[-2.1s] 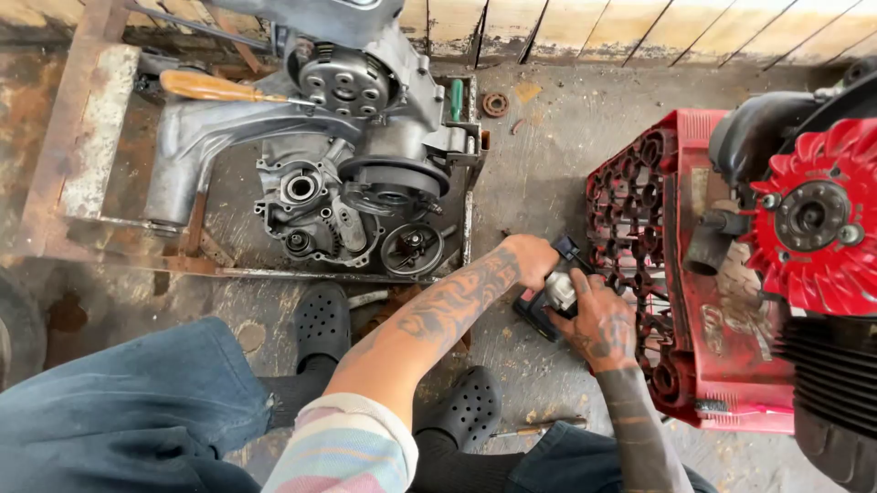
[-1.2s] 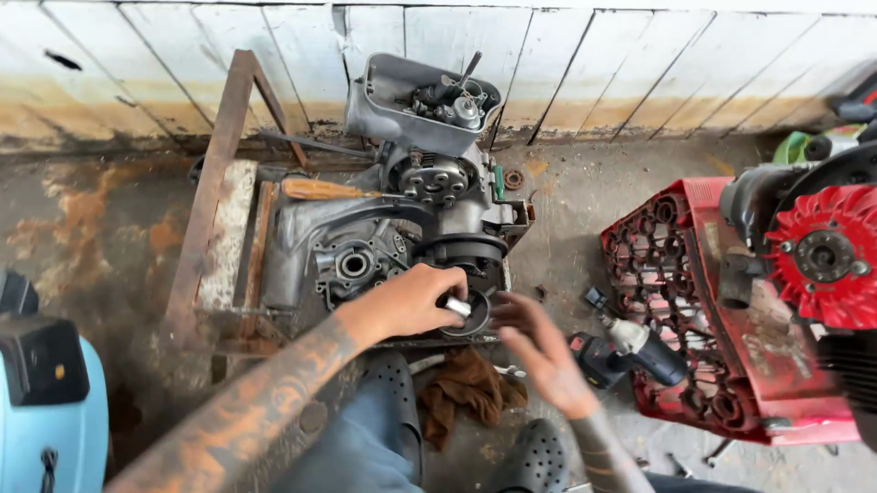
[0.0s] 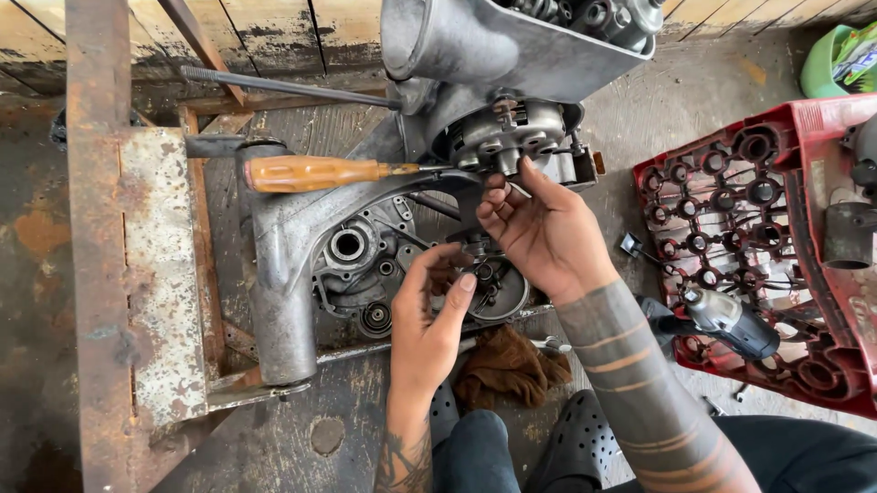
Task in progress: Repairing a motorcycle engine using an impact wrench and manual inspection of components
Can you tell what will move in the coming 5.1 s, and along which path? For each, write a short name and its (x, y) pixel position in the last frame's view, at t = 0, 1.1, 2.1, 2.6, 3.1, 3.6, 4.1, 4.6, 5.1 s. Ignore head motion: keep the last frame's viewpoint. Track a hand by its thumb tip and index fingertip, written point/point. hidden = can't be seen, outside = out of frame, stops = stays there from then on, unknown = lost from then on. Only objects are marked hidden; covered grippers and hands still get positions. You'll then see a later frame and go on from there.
left hand: (475, 278)/(466, 251) (464, 238)/(450, 219) (501, 202)/(485, 177) (487, 187)/(459, 165) (507, 198)/(462, 151) (503, 190)/(512, 170) (503, 203)/(502, 182) (506, 206)/(497, 189) (502, 208)/(488, 186)
right hand: (533, 161)/(516, 173) (550, 161)/(509, 182) (522, 167)/(490, 168) (529, 160)/(494, 175) (518, 212)/(531, 196) (515, 187)/(530, 174) (522, 180)/(523, 175) (520, 177)/(512, 174) (541, 207)/(547, 173)

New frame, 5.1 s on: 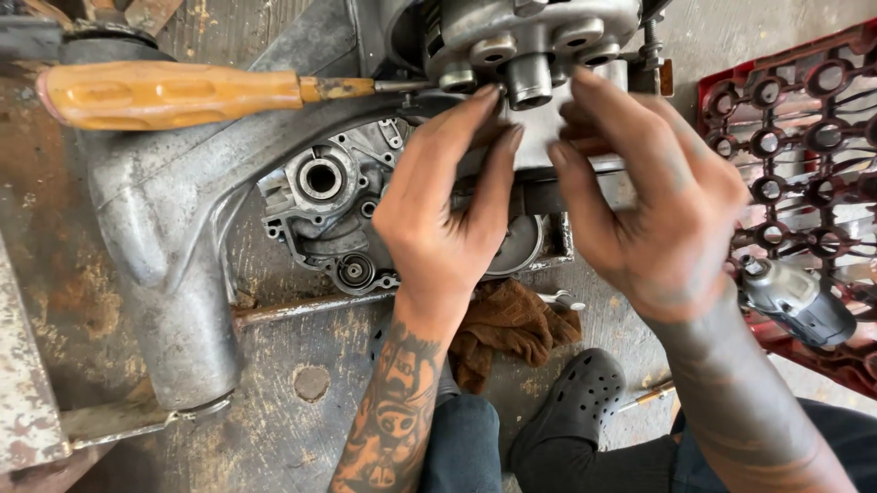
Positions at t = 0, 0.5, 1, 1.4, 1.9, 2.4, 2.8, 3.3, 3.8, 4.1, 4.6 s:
brown rag: (513, 326) (513, 326) (632, 447) outside (595, 454) (602, 441) (580, 412) (614, 313) (595, 309) stops
dark-handled screwdriver: (647, 396) (647, 396) (647, 396) (647, 396) (647, 396) (647, 396) (647, 396) (647, 396) (640, 358) (652, 361) (668, 381)
left hand: (509, 139)/(485, 102) (374, 377)/(374, 356) unknown
right hand: (569, 138)/(587, 82) (525, 352)/(524, 304) (607, 426)/(595, 398) (637, 466)/(636, 400) (617, 413)/(570, 388) (615, 398)/(594, 357) (581, 370)/(578, 350) (615, 335)/(631, 310) (619, 335)/(642, 337) (637, 341)/(662, 353) (636, 330)/(666, 337)

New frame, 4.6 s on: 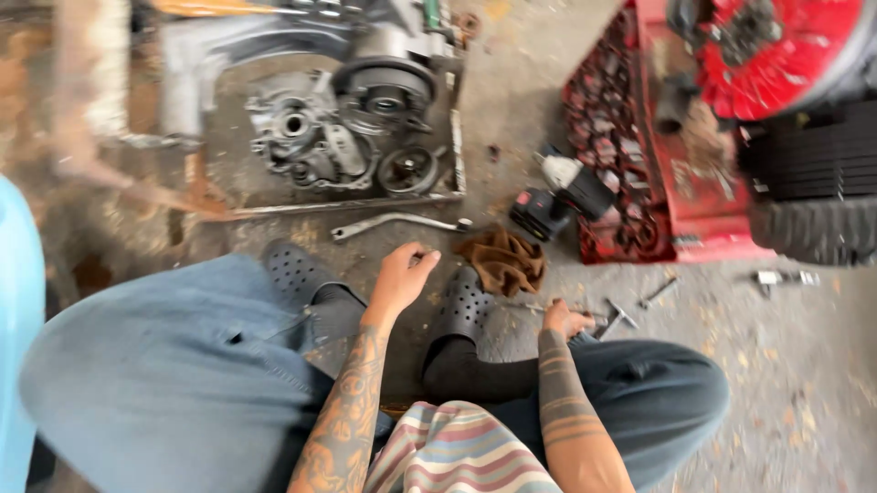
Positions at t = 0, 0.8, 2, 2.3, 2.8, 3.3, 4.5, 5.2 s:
cordless impact wrench: (575, 185) (575, 185) (555, 201) (523, 188) (538, 219) (525, 224) (478, 182) (518, 203)
black battery pack: (537, 214) (537, 214) (523, 237) (476, 237) (449, 279) (448, 284) (441, 314) (448, 298)
brown rag: (504, 260) (495, 266) (473, 240) stops
dark-handled screwdriver: (559, 312) (579, 309) stops
left hand: (436, 257)/(429, 261) (220, 245)/(230, 231) (301, 251)/(305, 229) (368, 271)/(363, 251) (435, 275)/(438, 266) (432, 283)/(440, 264) (441, 350)/(426, 273) (426, 253)/(441, 246)
right hand: (559, 299)/(587, 309) (518, 279)/(525, 277) (534, 226)/(546, 219) (492, 225)/(506, 216) (483, 269)/(495, 257) (471, 278)/(486, 256) (493, 235)/(489, 238) (518, 241)/(507, 244)

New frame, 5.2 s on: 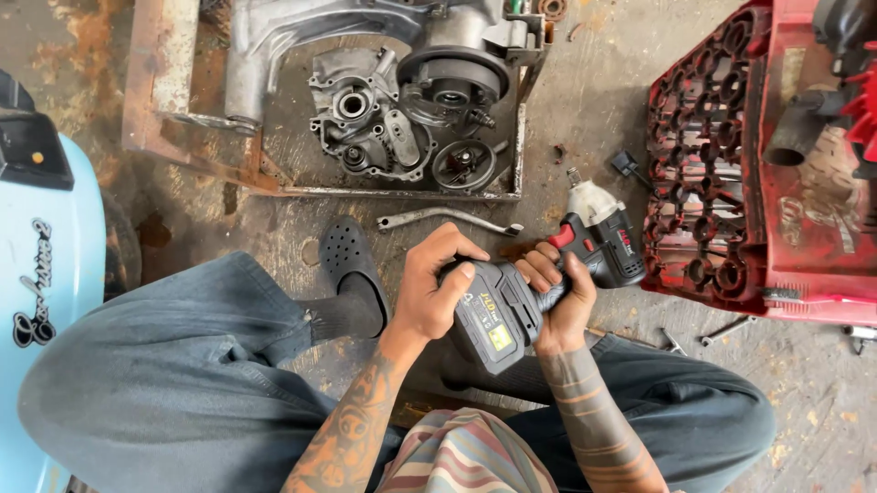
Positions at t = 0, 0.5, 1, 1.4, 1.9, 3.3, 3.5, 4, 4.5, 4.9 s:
cordless impact wrench: (600, 236) (612, 250) (622, 238) (659, 225) (662, 217) (716, 169) hidden (628, 18) (621, 26) (638, 43)
black battery pack: (491, 319) (490, 304) (504, 310) (529, 324) (522, 335) outside (329, 487) (396, 307) (404, 296) (417, 298)
left hand: (472, 268)/(489, 260) (472, 247)/(493, 248) (487, 257)/(504, 248) (537, 378)/(511, 258) (540, 386)/(503, 293) outside/(313, 415) outside/(223, 331) (257, 269)/(364, 231) (275, 261)/(371, 228) (303, 254)/(386, 227)
right hand: (577, 258)/(564, 258) (568, 257)/(567, 263) (582, 253)/(578, 257) (610, 257)/(605, 255) (608, 261)/(602, 259) (594, 281)/(535, 282) (601, 198)/(515, 211) (565, 123)/(510, 142) (559, 132)/(492, 77) (568, 131)/(523, 96)

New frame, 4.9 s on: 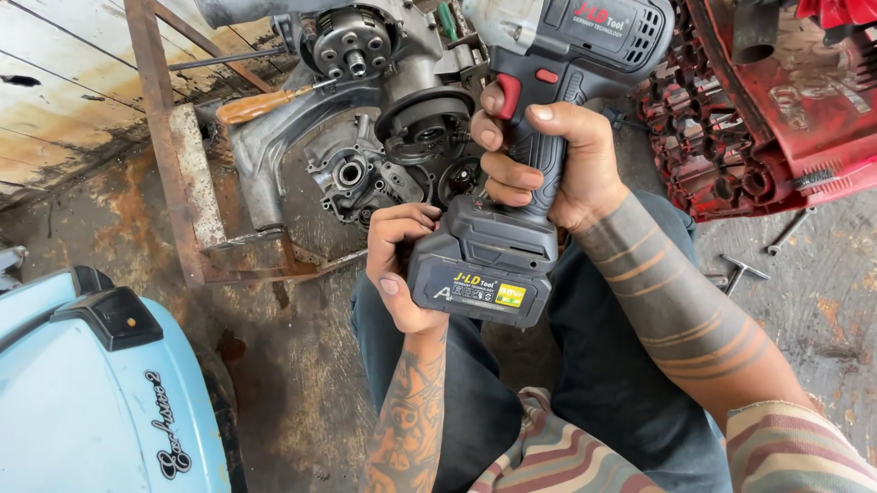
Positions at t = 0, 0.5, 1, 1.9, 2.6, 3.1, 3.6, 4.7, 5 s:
cordless impact wrench: (569, 34) (572, 34) (575, 48) (574, 74) (573, 71) (576, 69) (582, 69) (578, 65) (576, 65)
black battery pack: (480, 281) (484, 285) (461, 270) stops
left hand: (386, 279)/(433, 239) (398, 281)/(436, 245) (372, 227)/(408, 237) stops
right hand: (544, 114)/(500, 102) (552, 126)/(497, 101) (520, 160)/(487, 113) (513, 181)/(485, 133) (516, 181)/(481, 131) stops

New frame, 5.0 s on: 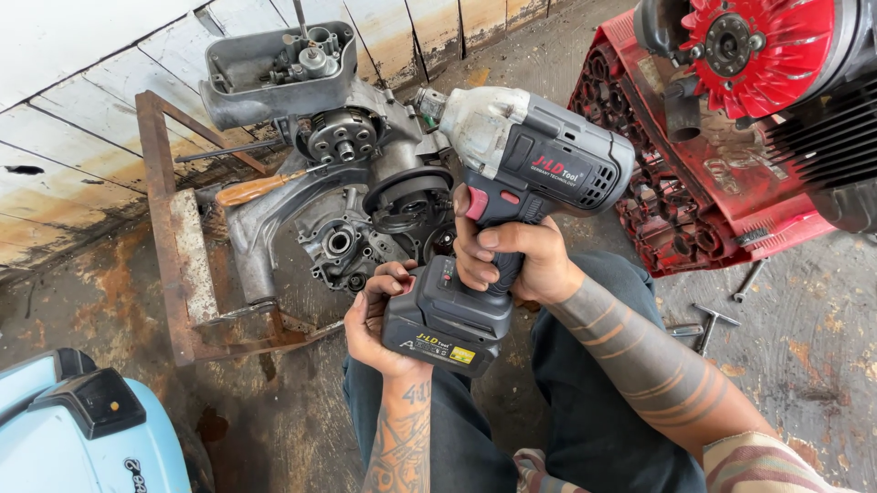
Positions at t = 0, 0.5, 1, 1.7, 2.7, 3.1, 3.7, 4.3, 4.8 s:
cordless impact wrench: (528, 153) (524, 153) (519, 151) (499, 142) (536, 170) (558, 146) (563, 108) (516, 165) (526, 163)
black battery pack: (441, 331) (441, 330) (442, 329) (453, 336) (428, 344) (456, 266) (507, 299) (448, 296) (447, 285)
left hand: (361, 300)/(393, 302) (363, 298)/(394, 303) (361, 298)/(391, 301) (390, 357)/(415, 292) (355, 304)/(399, 288) (509, 325)/(381, 228) (445, 284)/(493, 279) (441, 298)/(435, 274) (448, 284)/(420, 265)
right hand: (487, 246)/(454, 207) (485, 241)/(454, 204) (486, 238)/(452, 201) (494, 198)/(485, 209) (487, 224)/(504, 240) (517, 171)/(513, 168) (576, 178)/(495, 154) (484, 245)/(455, 193) (455, 208)/(478, 200)

